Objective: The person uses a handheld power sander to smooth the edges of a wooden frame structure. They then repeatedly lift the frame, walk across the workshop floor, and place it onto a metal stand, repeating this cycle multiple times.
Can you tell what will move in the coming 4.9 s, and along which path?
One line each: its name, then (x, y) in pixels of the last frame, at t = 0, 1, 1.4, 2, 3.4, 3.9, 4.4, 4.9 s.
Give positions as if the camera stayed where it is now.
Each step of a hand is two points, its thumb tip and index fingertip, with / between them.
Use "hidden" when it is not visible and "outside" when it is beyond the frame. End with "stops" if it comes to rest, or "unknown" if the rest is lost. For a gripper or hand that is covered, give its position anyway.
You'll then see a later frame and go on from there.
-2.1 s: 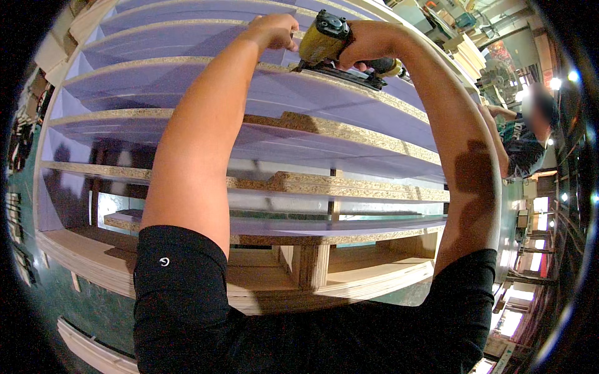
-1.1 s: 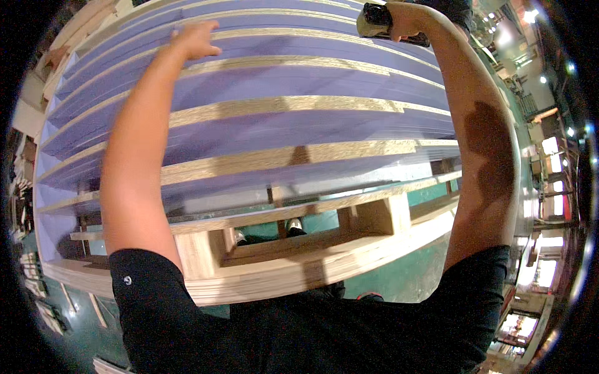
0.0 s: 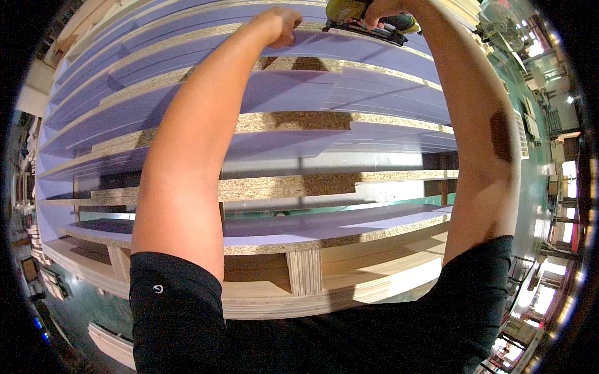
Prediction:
yellow and black pneumatic nail gun: (354, 13) (357, 36) (362, 40) (374, 95) (389, 163) (441, 291) (310, 352) (284, 363)
left hand: (287, 39)/(293, 24) (305, 86)/(301, 67) (307, 85)/(303, 65) (303, 134)/(302, 116) (308, 180)/(307, 166) (305, 175)/(328, 148) (273, 138)/(310, 127) (281, 173)/(306, 166)
right hand: (370, 29)/(370, 23) (380, 60)/(366, 50) (383, 66)/(373, 57) (390, 128)/(377, 104) (400, 199)/(384, 161) (421, 303)/(429, 282) (306, 349)/(311, 347) (289, 360)/(285, 360)

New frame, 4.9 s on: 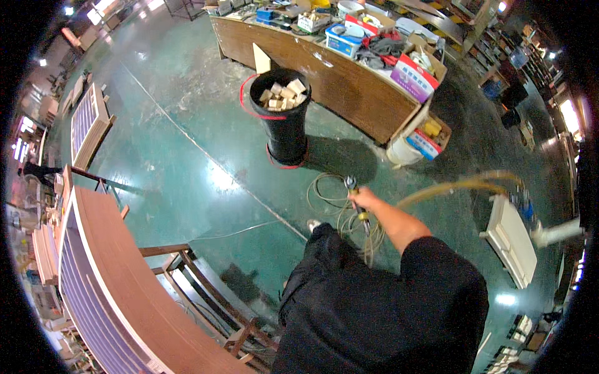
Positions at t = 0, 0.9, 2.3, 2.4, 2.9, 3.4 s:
yellow and black pneumatic nail gun: (356, 196) (281, 100) hidden hidden hidden hidden
left hand: (150, 363)/(139, 356) (309, 306)/(308, 309) (418, 316)/(420, 311) (416, 309)/(419, 303) (420, 307)/(419, 302) (445, 293)/(442, 289)
right hand: (347, 196)/(351, 199) (286, 107)/(286, 101) (331, 333)/(340, 330) (328, 327)/(335, 320) (370, 363)/(369, 362) (441, 358)/(439, 356)

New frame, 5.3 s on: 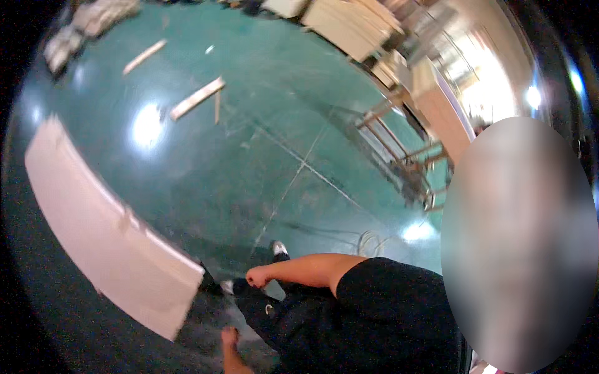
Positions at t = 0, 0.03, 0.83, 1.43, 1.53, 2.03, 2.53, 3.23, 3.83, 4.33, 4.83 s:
left hand: (231, 322)/(232, 328) (228, 323)/(229, 330) (266, 207)/(262, 207) (377, 84)/(376, 85) (391, 76)/(391, 77) (414, 61)/(414, 60) (429, 62)/(438, 61) stops
right hand: (259, 286)/(253, 287) (260, 281)/(253, 280) (339, 240)/(338, 239) (386, 127)/(384, 126) (389, 114)/(387, 113) (411, 71)/(411, 72) (438, 81)/(440, 86) (431, 78)/(437, 84) stops

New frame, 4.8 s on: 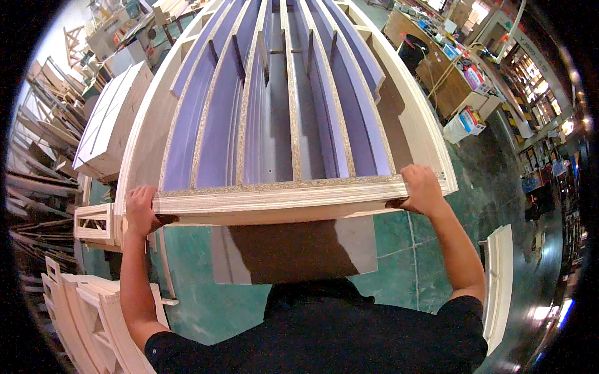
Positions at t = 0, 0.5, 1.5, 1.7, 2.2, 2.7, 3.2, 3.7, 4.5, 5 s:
slatted wooden frame with purple ribs: (276, 65) (277, 55) (315, 54) (350, 56) (401, 64) (397, 51) (398, 36) (378, 20) outside outside
left hand: (173, 211)/(155, 193) (151, 198)/(152, 190) (196, 210)/(174, 183) (246, 211)/(215, 180) (353, 183)/(325, 151) (379, 124)/(362, 99) (376, 75)/(367, 56) (350, 38)/(342, 25) (332, 3)/outside outside
right hand: (392, 205)/(404, 175) (393, 200)/(409, 173) (430, 204)/(445, 175) (456, 201)/(468, 174) (484, 178)/(490, 157) (484, 141)/(487, 125) (472, 102)/(474, 90) (447, 69)/(448, 59) (409, 27)/(410, 21) (391, 10)/(392, 6)

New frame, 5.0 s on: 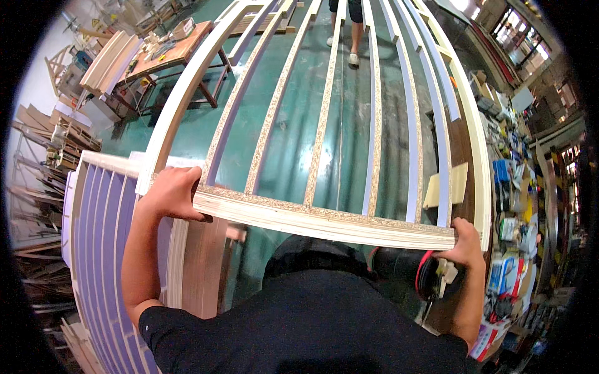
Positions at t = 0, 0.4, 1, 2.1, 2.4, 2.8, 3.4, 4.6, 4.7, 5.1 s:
slatted wooden frame with purple ribs: (344, 79) (343, 12) outside outside outside outside outside outside stops
left hand: (207, 218)/(190, 186) (243, 109)/(233, 89) (269, 56)/(266, 50) (263, 15)/(264, 13) (257, 11)/(258, 10) (247, 10)/(248, 9) (225, 14)/(226, 13) (220, 23)/(221, 21) stops
right hand: (436, 255)/(453, 232) (432, 155)/(441, 138) (403, 79)/(406, 73) (348, 23)/(351, 20) (334, 15)/(336, 12) (315, 9)/(319, 7) (284, 5)/(287, 3) (273, 13)/(276, 12) stops

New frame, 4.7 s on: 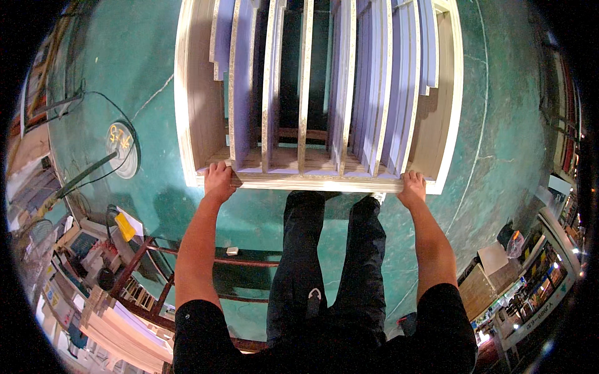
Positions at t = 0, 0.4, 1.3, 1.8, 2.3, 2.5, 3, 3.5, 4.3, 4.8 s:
slatted wooden frame with purple ribs: (314, 65) (325, 67) (369, 90) (378, 89) (373, 94) (371, 92) (390, 57) (390, 57) hidden hidden
left hand: (233, 186)/(230, 173) (230, 182)/(227, 166) (220, 180)/(218, 171) (220, 180)/(217, 170) (221, 181)/(219, 172) (221, 182)/(219, 172) (274, 202)/(261, 190) (394, 266)/(390, 264) (459, 288)/(460, 286) (440, 325)/(439, 324)
right hand: (400, 192)/(404, 177) (397, 191)/(403, 174) (399, 184)/(400, 179) (399, 183)/(399, 177) (401, 186)/(400, 179) (400, 185)/(399, 179) (358, 220)/(369, 202) (413, 299)/(414, 294) (391, 332)/(387, 332) (389, 325)/(386, 323)

